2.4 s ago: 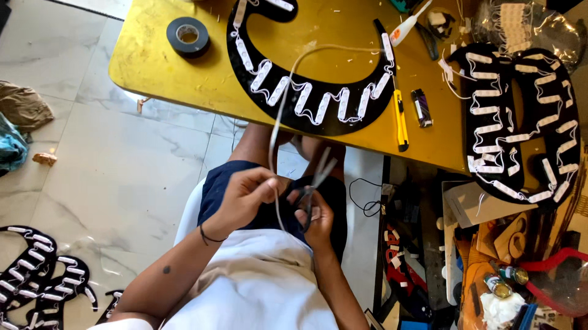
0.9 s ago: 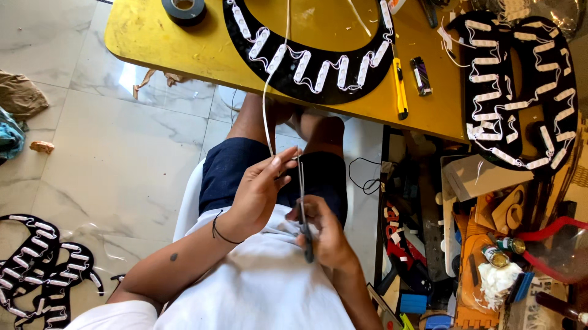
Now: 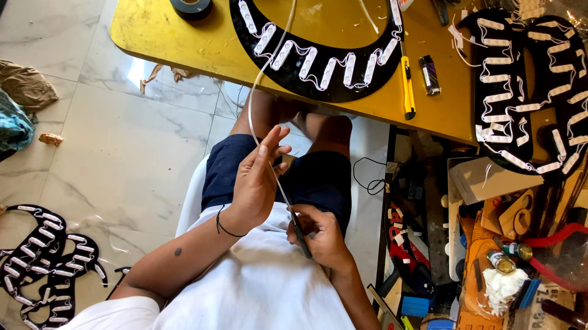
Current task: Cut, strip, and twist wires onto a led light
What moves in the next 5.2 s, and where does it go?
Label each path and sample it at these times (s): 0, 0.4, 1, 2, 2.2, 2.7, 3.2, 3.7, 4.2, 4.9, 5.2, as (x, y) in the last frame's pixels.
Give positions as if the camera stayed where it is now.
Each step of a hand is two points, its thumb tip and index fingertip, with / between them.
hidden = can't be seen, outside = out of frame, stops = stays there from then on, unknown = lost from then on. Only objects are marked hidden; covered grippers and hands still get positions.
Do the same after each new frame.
black-handled scissors: (288, 205) (294, 206) (302, 204) (302, 203) (302, 202) (301, 202) (299, 200) (299, 203) (298, 200) stops
white two-core wire: (269, 60) (268, 58) (281, 71) (284, 72) (280, 72) (288, 70) (286, 72) (297, 75) (295, 76) (296, 77) (300, 81)
left hand: (267, 147)/(277, 127) (272, 152)/(288, 151) (301, 181)/(304, 185) (303, 189)/(308, 194) (301, 185)/(305, 188) (302, 188)/(303, 190) (297, 178)/(301, 176) (300, 182)/(300, 184) (300, 172)/(300, 173) (301, 169)/(300, 171) (302, 176)/(302, 178)
right hand: (284, 235)/(288, 211) (291, 238)/(291, 214) (311, 238)/(288, 204) (304, 237)/(286, 207) (301, 237)/(285, 209) (302, 236)/(283, 213) (292, 230)/(286, 200) (300, 233)/(281, 213) (294, 231)/(287, 200) (293, 229)/(287, 198) (296, 227)/(282, 204)

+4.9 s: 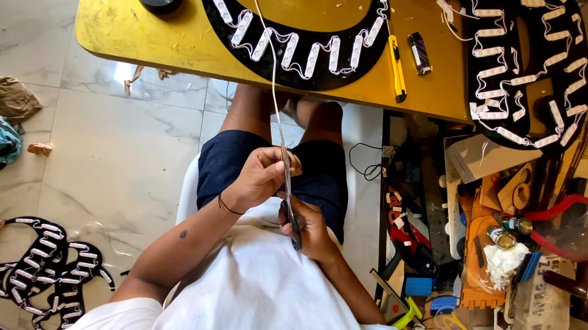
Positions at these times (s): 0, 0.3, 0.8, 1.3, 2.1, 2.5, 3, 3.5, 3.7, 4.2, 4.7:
black-handled scissors: (288, 193) (290, 194) (288, 192) (340, 198) (337, 190) (328, 166) (334, 158) (300, 190) (288, 181) stops
white two-core wire: (275, 69) (280, 72) (274, 72) (261, 83) (239, 83) (241, 82) (243, 80) (243, 81) (242, 85) (245, 85) (247, 84)
left hand: (289, 164)/(289, 166) (291, 171)/(291, 173) (286, 162)/(286, 163) (272, 171)/(267, 170) (254, 203)/(254, 206) (287, 187)/(289, 189) (282, 164)/(283, 172) (256, 152)/(250, 157) (261, 160)/(255, 161) (264, 153)/(266, 158) (263, 150)/(264, 150)
right hand: (285, 226)/(277, 195) (287, 225)/(272, 201) (282, 224)/(279, 192) (306, 213)/(321, 193) (292, 201)/(310, 188) (288, 177)/(303, 160) (289, 183)/(303, 160) (287, 215)/(289, 172) (282, 211)/(283, 181) (282, 207)/(284, 178) (276, 203)/(281, 175)

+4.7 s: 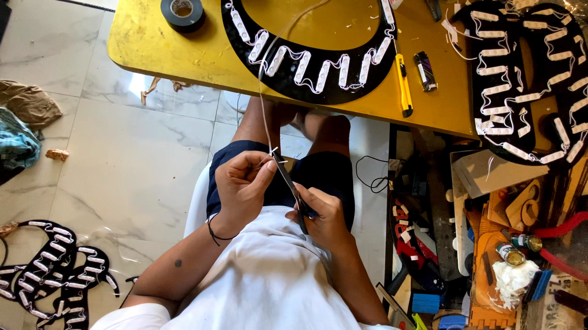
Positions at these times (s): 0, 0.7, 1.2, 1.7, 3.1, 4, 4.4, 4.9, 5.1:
right hand: (285, 212)/(290, 185) (285, 207)/(292, 180) (286, 203)/(294, 178) (288, 200)/(295, 178) (289, 201)/(296, 178) (286, 207)/(293, 182) (289, 202)/(296, 179) (284, 218)/(285, 189) (289, 218)/(290, 190)

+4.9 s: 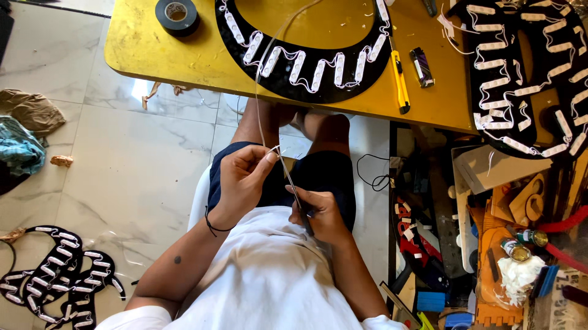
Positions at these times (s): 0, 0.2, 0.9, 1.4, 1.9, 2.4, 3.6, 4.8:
black-handled scissors: (294, 189) (297, 188) (331, 185) (304, 189) (302, 188) (450, 181) (298, 186) (408, 171)
white two-core wire: (257, 99) (257, 99) (265, 100) (265, 101) (264, 104) (270, 98) (273, 97) (292, 102)
left hand: (273, 153)/(278, 155) (277, 156)/(282, 157) (271, 162)/(277, 154) (275, 163)/(280, 161) (280, 167)/(285, 164) (255, 161)/(260, 161) (287, 177)/(292, 171) (267, 174)/(271, 173)
right hand: (286, 216)/(286, 187) (290, 216)/(290, 187) (321, 215)/(325, 179) (292, 218)/(295, 185) (292, 215)/(295, 185) (418, 189)/(428, 169) (293, 231)/(285, 185) (386, 212)/(376, 173)

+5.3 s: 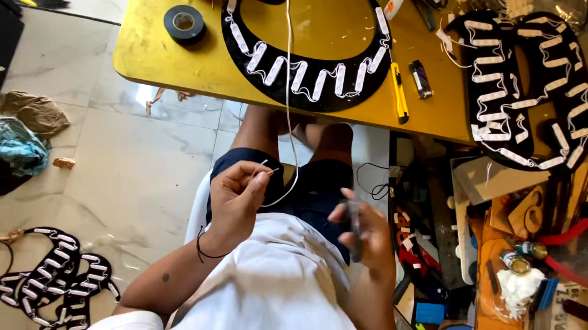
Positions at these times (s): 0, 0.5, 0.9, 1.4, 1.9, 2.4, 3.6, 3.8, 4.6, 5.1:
black-handled scissors: (353, 218) (294, 211) (300, 208) (299, 199) (299, 196) (298, 196) (303, 200) (302, 197) (303, 200) (307, 200)
left hand: (264, 173)/(268, 175) (267, 170)/(269, 169) (274, 172)/(282, 174) (275, 171)/(279, 173) (273, 168)/(278, 169) (269, 166)/(276, 172) (274, 170)/(279, 173) (275, 171)/(280, 173) (276, 172)/(284, 175) (275, 172)/(288, 172)
right hand: (343, 237)/(346, 191) (293, 245)/(293, 214) (292, 236)/(295, 209) (293, 225)/(297, 199) (293, 216)/(298, 193) (294, 213)/(294, 192) (296, 229)/(298, 199) (300, 215)/(299, 194) (298, 225)/(298, 199) (299, 225)/(300, 196)

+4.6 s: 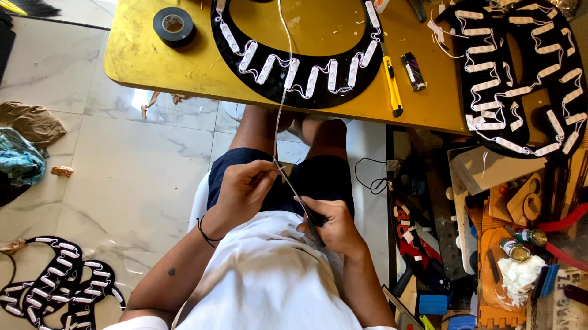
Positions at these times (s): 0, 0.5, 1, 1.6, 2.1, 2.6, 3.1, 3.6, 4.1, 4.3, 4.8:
black-handled scissors: (299, 198) (302, 197) (321, 192) (408, 148) (437, 76) (430, 79) stops
white two-core wire: (281, 104) (281, 103) (280, 103) (283, 102) (285, 92) (281, 96) (279, 103) stops
left hand: (271, 171)/(279, 174) (269, 171)/(283, 170) (269, 176)/(281, 147) (269, 172)/(274, 172) (268, 174)/(272, 176) (277, 178)/(280, 180) (286, 189)/(288, 193) stops
right hand: (296, 223)/(294, 197) (296, 223)/(296, 195) (311, 221)/(314, 191) (388, 169)/(408, 159) (438, 96)/(444, 94) (292, 177)/(288, 173) (299, 179)/(301, 204) (297, 192)/(295, 195) (292, 196)/(294, 191) (297, 191)/(295, 193) (293, 192)/(295, 190)

